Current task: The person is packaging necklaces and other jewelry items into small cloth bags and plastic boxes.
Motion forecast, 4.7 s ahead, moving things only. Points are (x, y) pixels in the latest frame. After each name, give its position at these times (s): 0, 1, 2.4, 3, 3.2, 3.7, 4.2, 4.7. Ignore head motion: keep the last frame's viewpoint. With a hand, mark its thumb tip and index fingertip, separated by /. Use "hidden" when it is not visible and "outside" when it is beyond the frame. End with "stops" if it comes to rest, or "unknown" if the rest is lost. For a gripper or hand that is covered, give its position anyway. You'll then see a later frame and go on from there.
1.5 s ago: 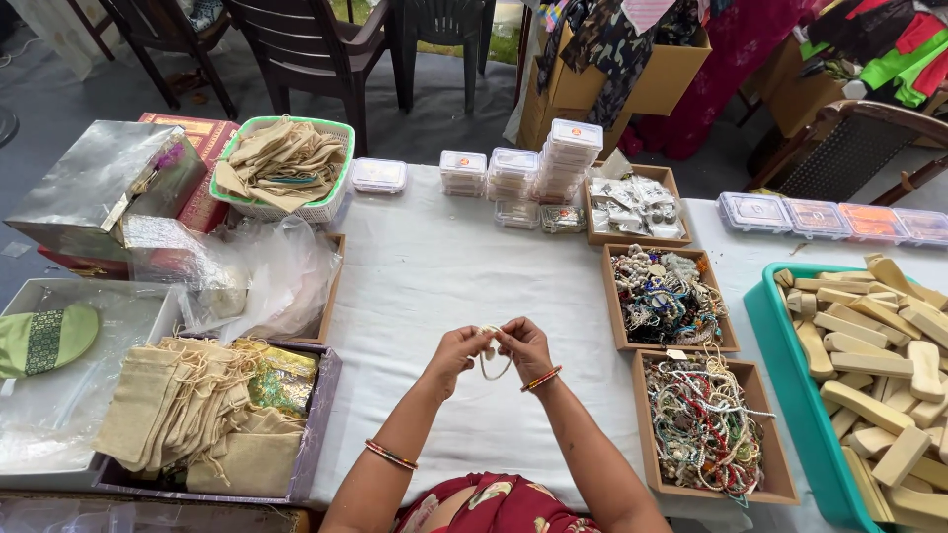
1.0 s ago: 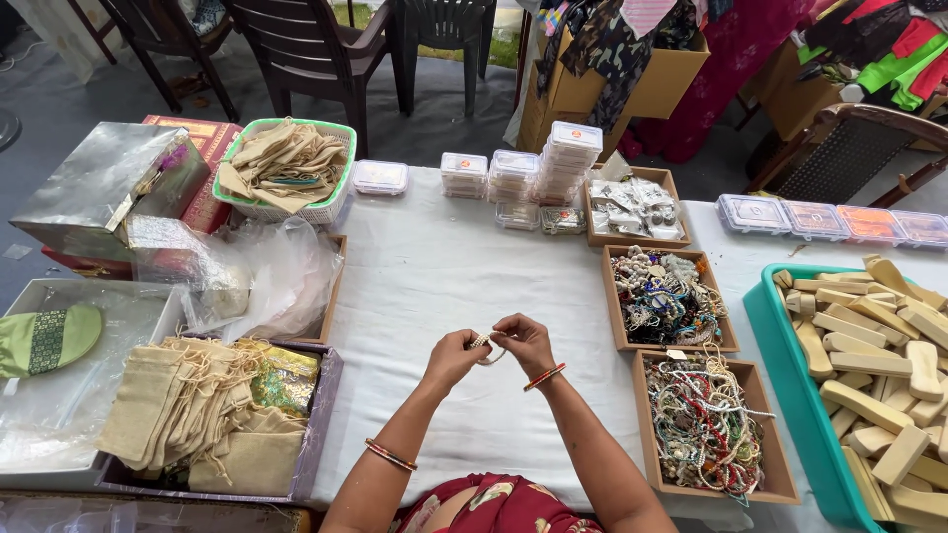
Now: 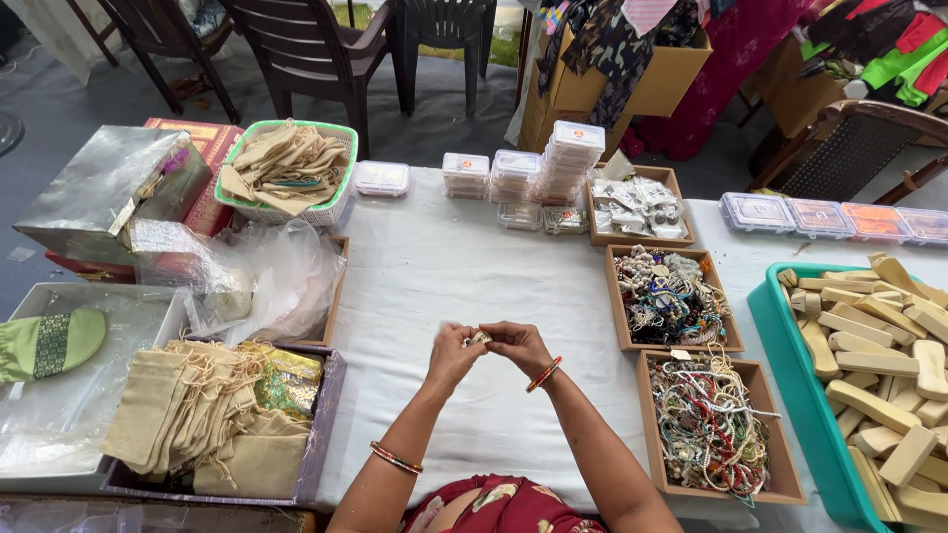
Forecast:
cream bead necklace: (478, 339) (492, 353) (484, 367) (485, 372) (485, 372) (483, 349) (477, 341) (472, 334)
left hand: (485, 345)/(480, 340) (489, 347)/(490, 341) (367, 289)/(369, 295) (271, 287)/(253, 280) (264, 282)/(246, 275) (422, 301)/(427, 301) (458, 337)/(468, 322) (462, 337)/(467, 325)
right hand: (487, 346)/(479, 326) (498, 327)/(467, 340) (495, 348)/(481, 355) (497, 348)/(480, 357) (498, 348)/(481, 358) (498, 327)/(479, 336) (506, 314)/(473, 326) (508, 303)/(485, 330)

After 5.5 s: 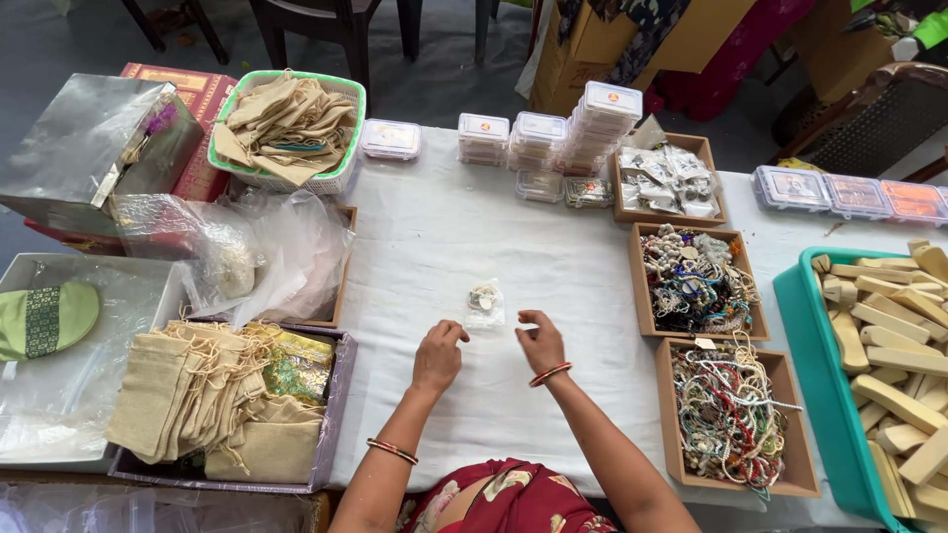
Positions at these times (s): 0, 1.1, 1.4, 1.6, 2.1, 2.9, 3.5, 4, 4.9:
cream bead necklace: (483, 298) (489, 327) (500, 313) hidden hidden hidden (508, 332) (511, 339) (516, 348)
small clear plastic bag: (484, 306) (496, 322) (495, 323) (491, 336) (491, 336) (491, 336) (507, 336) (511, 347) (514, 353)
beige cloth drawstring pouch: (148, 391) (148, 391) (148, 391) (148, 391) (144, 381) (237, 296) (485, 288) (485, 287) (489, 312)
left hand: (450, 346)/(463, 338) (476, 338)/(479, 309) (446, 336)/(449, 309) (460, 338)/(458, 311) (175, 361)/(142, 361) (286, 318)/(279, 309) (460, 322)/(466, 321) (470, 321)/(472, 304) (504, 346)/(504, 336)
right hand: (519, 326)/(522, 312) (519, 313)/(514, 313) (498, 339)/(499, 320) (484, 352)/(492, 310) (482, 353)/(492, 313) (491, 356)/(498, 318) (502, 375)/(506, 341) (512, 337)/(527, 341) (515, 345)/(523, 340)

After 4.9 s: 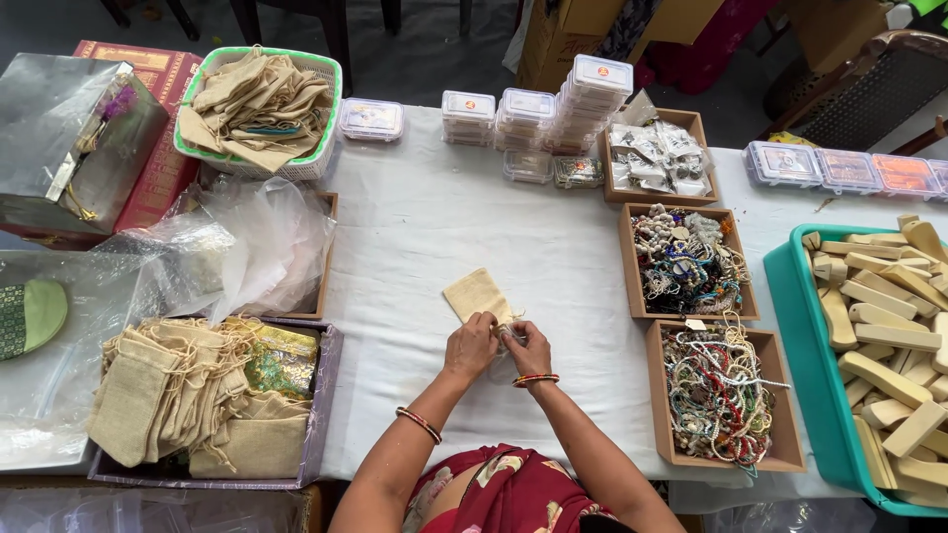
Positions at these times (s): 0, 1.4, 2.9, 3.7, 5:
beige cloth drawstring pouch: (477, 301) (498, 312) (477, 310) (473, 308) (473, 320)
left hand: (493, 335)/(493, 325) (500, 344)/(498, 339) (468, 347)/(475, 348) (470, 351)/(454, 334) (457, 358)/(459, 339)
right hand: (504, 333)/(512, 328) (506, 325)/(520, 317) (489, 329)/(485, 326) (490, 322)/(483, 317) (515, 354)/(515, 344)

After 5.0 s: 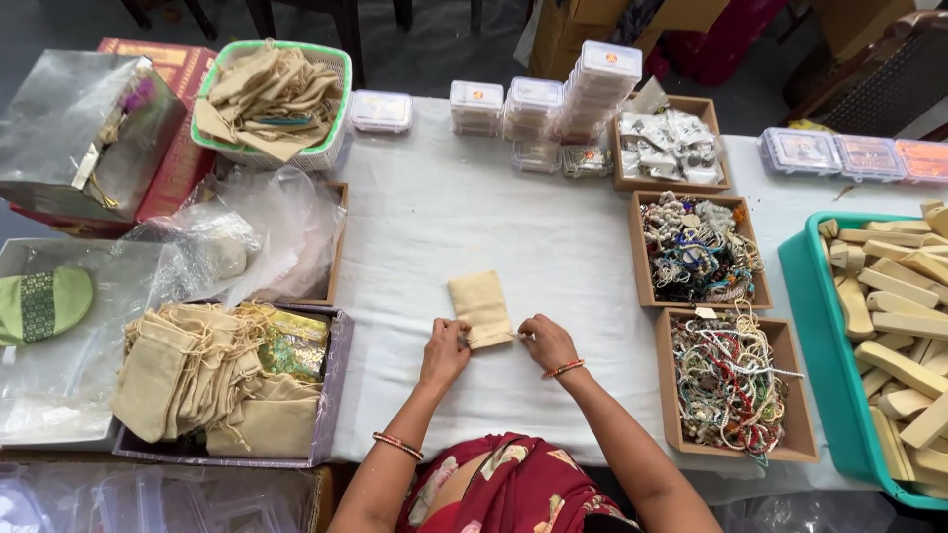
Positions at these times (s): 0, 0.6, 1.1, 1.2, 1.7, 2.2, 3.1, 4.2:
beige cloth drawstring pouch: (480, 308) (479, 308) (478, 302) (478, 303) (481, 301) (473, 298) (479, 305) (499, 330)
left hand: (465, 346)/(466, 327) (467, 337)/(471, 332) (487, 333)/(482, 319) (487, 333)/(479, 325) (480, 343)/(483, 335) (489, 364)/(482, 329) (472, 292)/(475, 284) (494, 318)/(492, 312)
right hand: (522, 342)/(522, 332) (507, 328)/(501, 327) (496, 332)/(493, 331) (501, 335)/(492, 332) (488, 329)/(486, 325) (487, 339)/(480, 323) (486, 298)/(489, 294) (497, 315)/(495, 310)

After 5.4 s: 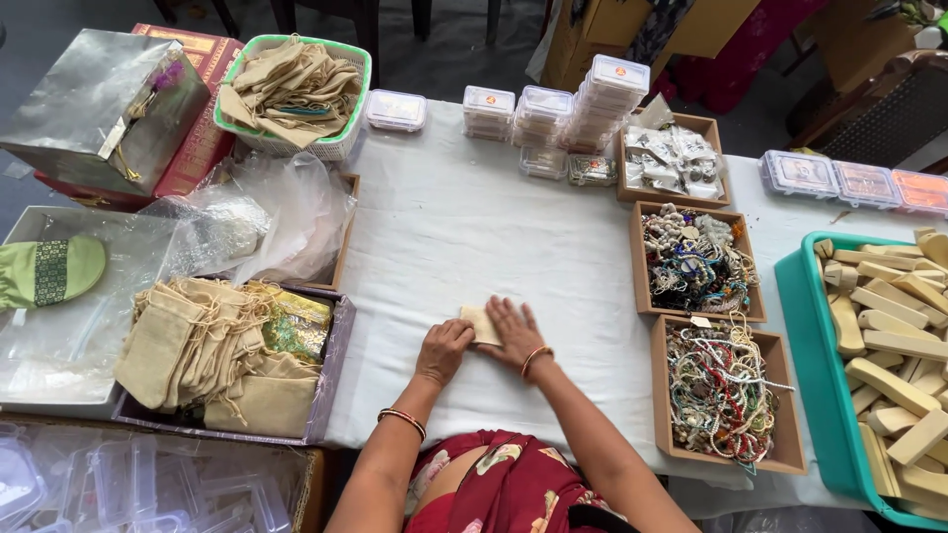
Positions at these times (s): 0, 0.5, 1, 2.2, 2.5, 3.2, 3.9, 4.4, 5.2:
beige cloth drawstring pouch: (478, 326) (485, 325) (497, 327) (488, 327) (466, 321) (501, 321) (504, 326) (478, 306) (458, 320)
left hand: (466, 338)/(470, 334) (476, 300)/(478, 284) (499, 309)/(490, 280) (475, 324)/(473, 307) (476, 323)/(474, 308) (507, 334)/(492, 298) (506, 325)/(496, 295) (470, 298)/(484, 295) (461, 312)/(471, 305)
right hand: (473, 353)/(482, 306) (488, 316)/(489, 308) (499, 312)/(491, 314) (464, 336)/(476, 299) (468, 330)/(477, 299) (505, 315)/(491, 311) (504, 326)/(489, 321) (472, 324)/(477, 296) (453, 323)/(452, 293)

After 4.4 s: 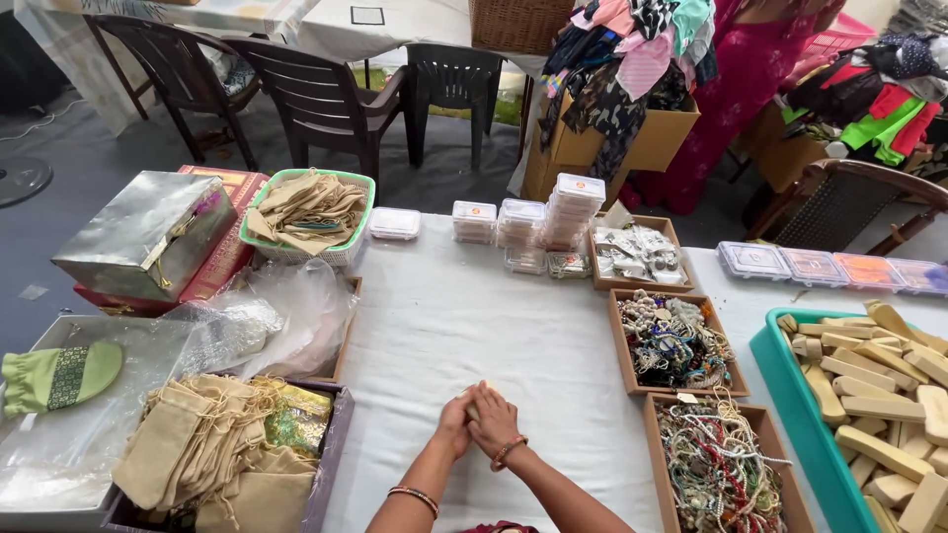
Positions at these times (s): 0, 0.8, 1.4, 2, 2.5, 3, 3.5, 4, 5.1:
beige cloth drawstring pouch: (480, 394) (460, 409) (474, 412) (486, 392) (489, 393) (486, 400) (489, 403) (499, 411) (504, 400)
left hand: (471, 387)/(485, 383) (464, 401)/(473, 394) (465, 399)/(476, 392) (465, 380)/(481, 382) (486, 384)/(482, 383) (480, 401)/(477, 401) (483, 394)/(488, 395) (491, 391)/(492, 395) (498, 405)/(474, 370)
right hand: (475, 412)/(478, 384) (455, 411)/(453, 382) (475, 419)/(483, 387) (468, 416)/(477, 381) (508, 387)/(500, 379) (504, 401)/(505, 372) (492, 414)/(486, 387) (508, 398)/(502, 392) (517, 404)/(522, 381)

